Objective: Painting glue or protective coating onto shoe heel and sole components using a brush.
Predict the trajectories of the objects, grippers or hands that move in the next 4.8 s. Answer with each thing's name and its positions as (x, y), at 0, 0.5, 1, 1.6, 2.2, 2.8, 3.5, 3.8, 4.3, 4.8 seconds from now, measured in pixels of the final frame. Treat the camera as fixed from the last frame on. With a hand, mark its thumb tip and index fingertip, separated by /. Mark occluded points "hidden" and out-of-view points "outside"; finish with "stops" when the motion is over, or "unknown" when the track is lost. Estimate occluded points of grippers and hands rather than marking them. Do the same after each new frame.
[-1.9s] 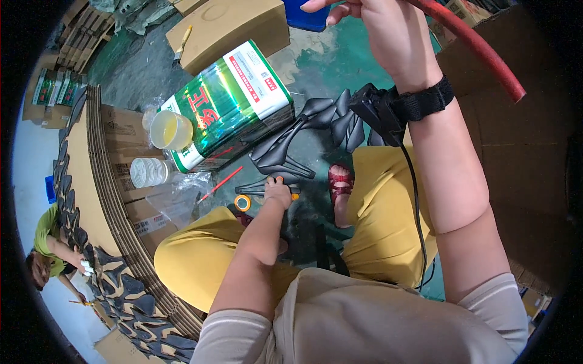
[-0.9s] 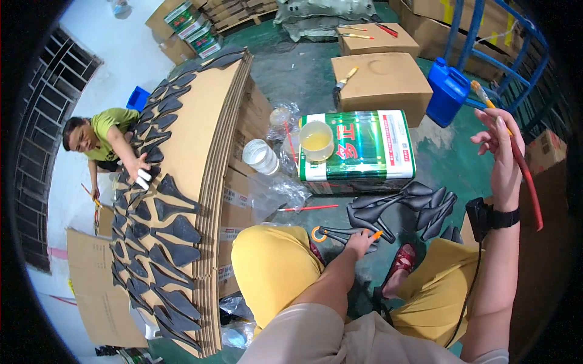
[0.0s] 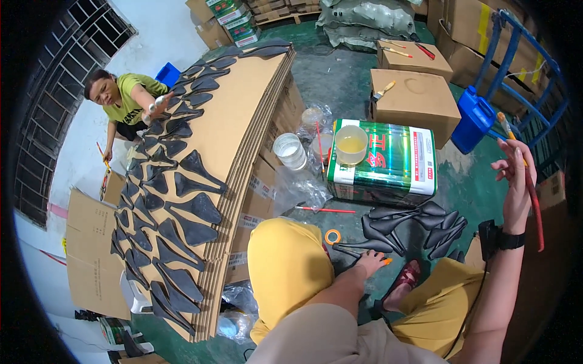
red and yellow long-handled brush: (527, 173) (527, 177) (510, 175) (499, 160) (446, 158) (439, 159) (432, 159) (443, 154) (433, 153) (429, 154)
bunch of black shoe heel pieces: (364, 249) (371, 257) (430, 194) (419, 159) (408, 167) (404, 170) (401, 169) (407, 174) stops
left hand: (370, 270)/(385, 261) (373, 275)/(377, 272) (409, 193)/(444, 189) (365, 121)/(408, 120) (391, 148)/(402, 134) (395, 155)/(409, 146) (377, 161)/(385, 145) (396, 157)/(406, 147) (400, 158)/(400, 155) (395, 169)/(391, 167)
right hand: (520, 149)/(508, 142) (519, 147)/(507, 140) (502, 143)/(491, 139) (480, 131)/(474, 127) (424, 128)/(425, 125) (417, 128)/(421, 130) (408, 129)/(416, 133) (416, 124)/(428, 128) (411, 125)/(416, 119) (408, 133)/(417, 124)

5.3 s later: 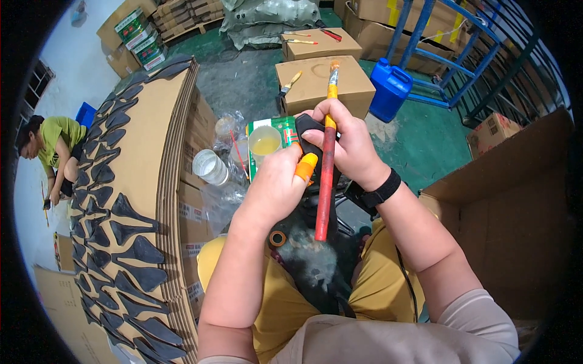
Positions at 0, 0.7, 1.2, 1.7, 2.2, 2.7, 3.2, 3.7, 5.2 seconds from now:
red and yellow long-handled brush: (329, 144) (351, 125) (347, 85) (278, 111) (288, 107) (314, 65) (313, 64) (292, 104) (324, 60)
bunch of black shoe heel pieces: (315, 155) (317, 152) (237, 128) (223, 133) (224, 137) (231, 135) (233, 134) (227, 140) (238, 136)
left hand: (308, 163)/(299, 163) (320, 143)/(314, 135) (238, 128)/(234, 116) (224, 137)/(218, 123) (223, 145)/(218, 127) (228, 144)/(226, 126) (230, 143)/(229, 124) (226, 142)/(220, 123) (229, 132)/(229, 113)
right hand: (306, 135)/(318, 118) (318, 99)/(329, 100) (328, 72)/(313, 91) (266, 125)/(271, 127) (271, 124)/(276, 129) (301, 62)/(292, 74) (296, 64)/(292, 73) (275, 121)/(280, 123) (298, 59)/(290, 70)

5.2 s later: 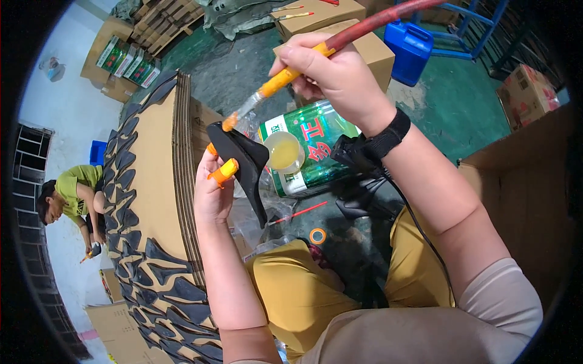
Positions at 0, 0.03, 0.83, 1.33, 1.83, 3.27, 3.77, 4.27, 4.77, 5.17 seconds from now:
red and yellow long-handled brush: (323, 50) (324, 51) (311, 75) (289, 114) (322, 63) (309, 98) (311, 108) (319, 94) (318, 100) (310, 103)
bunch of black shoe heel pieces: (244, 162) (245, 162) (228, 166) (223, 163) (234, 156) (220, 161) (195, 174) (190, 166) stops
left hand: (232, 162)/(227, 137) (233, 162)/(228, 137) (205, 163)/(205, 140) (195, 156)/(203, 141) (203, 150)/(214, 134) (191, 150)/(196, 132) (165, 168)/(167, 158) (169, 179)/(166, 170) (172, 176)/(169, 167) (162, 176)/(160, 164)
right hand: (283, 60)/(278, 76) (281, 61)/(275, 77) (280, 83)/(281, 101) (280, 136)/(287, 131) (288, 66)/(282, 83) (279, 108)/(276, 124) (284, 118)/(284, 134) (307, 95)/(294, 100) (292, 112)/(284, 119) (282, 124)/(288, 125)

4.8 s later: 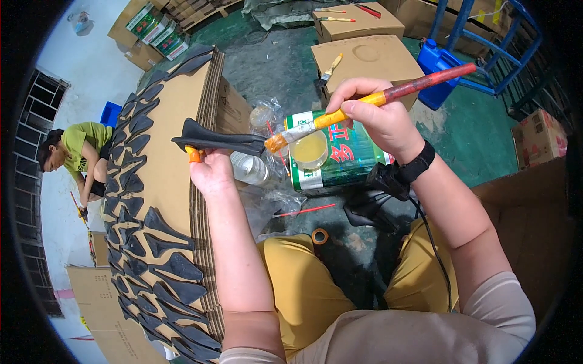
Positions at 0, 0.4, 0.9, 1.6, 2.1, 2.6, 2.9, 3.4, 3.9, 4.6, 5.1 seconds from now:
red and yellow long-handled brush: (369, 102) (347, 105) (339, 102) (400, 72) (391, 76) (385, 76) (386, 73) (383, 76) (387, 75) (396, 74) (400, 89)
bunch of black shoe heel pieces: (215, 139) (214, 136) (220, 117) (255, 110) (252, 110) (246, 111) (241, 110) (234, 112) (218, 112) (204, 122) (205, 126)
left hand: (191, 148)/(190, 138) (182, 145)/(183, 133) (216, 135)/(200, 119) (252, 123)/(233, 106) (247, 125)/(229, 107) (234, 145)/(222, 133) (223, 142)/(217, 128) (213, 145)/(212, 128) (191, 146)/(197, 128) (180, 154)/(184, 142) (180, 155)/(185, 145)
right hand: (344, 107)/(333, 112) (318, 118)/(322, 121) (320, 121)/(321, 122) (362, 71)/(352, 80) (362, 71)/(351, 84) (358, 70)/(347, 81) (371, 63)/(360, 74) (364, 67)/(354, 78) (369, 67)/(358, 74) (374, 60)/(361, 70) (356, 79)/(348, 84)

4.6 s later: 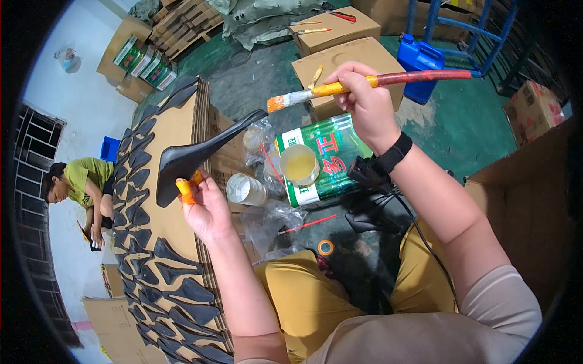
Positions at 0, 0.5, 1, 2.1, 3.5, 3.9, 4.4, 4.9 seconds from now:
red and yellow long-handled brush: (366, 83) (370, 98) (374, 98) (286, 149) (319, 108) (303, 122) (332, 93) (338, 83)
bunch of black shoe heel pieces: (197, 155) (197, 158) (197, 158) (259, 133) (210, 172) (232, 159) (249, 152) (269, 147)
left hand: (178, 187)/(180, 175) (178, 188)/(181, 178) (179, 188)/(181, 179) (266, 150)/(228, 141) (201, 193)/(180, 180) (219, 182)/(205, 169) (235, 174)/(222, 161) (256, 163)/(246, 148)
right hand: (343, 73)/(332, 85) (324, 97)/(319, 103) (329, 101)/(324, 108) (265, 142)/(290, 120) (298, 131)/(301, 131) (293, 147)/(300, 143) (310, 115)/(312, 119) (314, 82)/(306, 100)

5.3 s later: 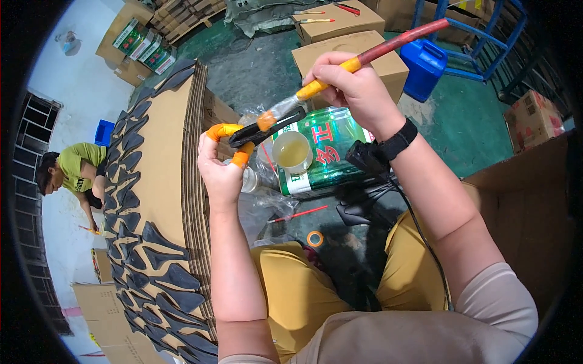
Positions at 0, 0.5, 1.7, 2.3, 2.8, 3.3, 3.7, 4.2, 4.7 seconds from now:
red and yellow long-handled brush: (348, 67) (358, 65) (380, 50) (381, 50) (380, 58) (482, 124) (499, 158) (473, 133) (409, 146)
bunch of black shoe heel pieces: (264, 129) (251, 131) (241, 135) (232, 138) (227, 125) (245, 120) (263, 116) (288, 137) (331, 116)
left hand: (248, 148)/(235, 132) (231, 152)/(214, 136) (212, 163)/(193, 147) (197, 174)/(179, 155) (190, 143)/(186, 133) unknown
right hand: (315, 73)/(310, 84) (325, 72)/(321, 83) (346, 55)/(343, 67) (348, 54)/(344, 64) (342, 62)/(343, 72) (459, 93)/(453, 74) (476, 109)/(473, 90) (455, 105)/(458, 94) (389, 132)/(407, 127)

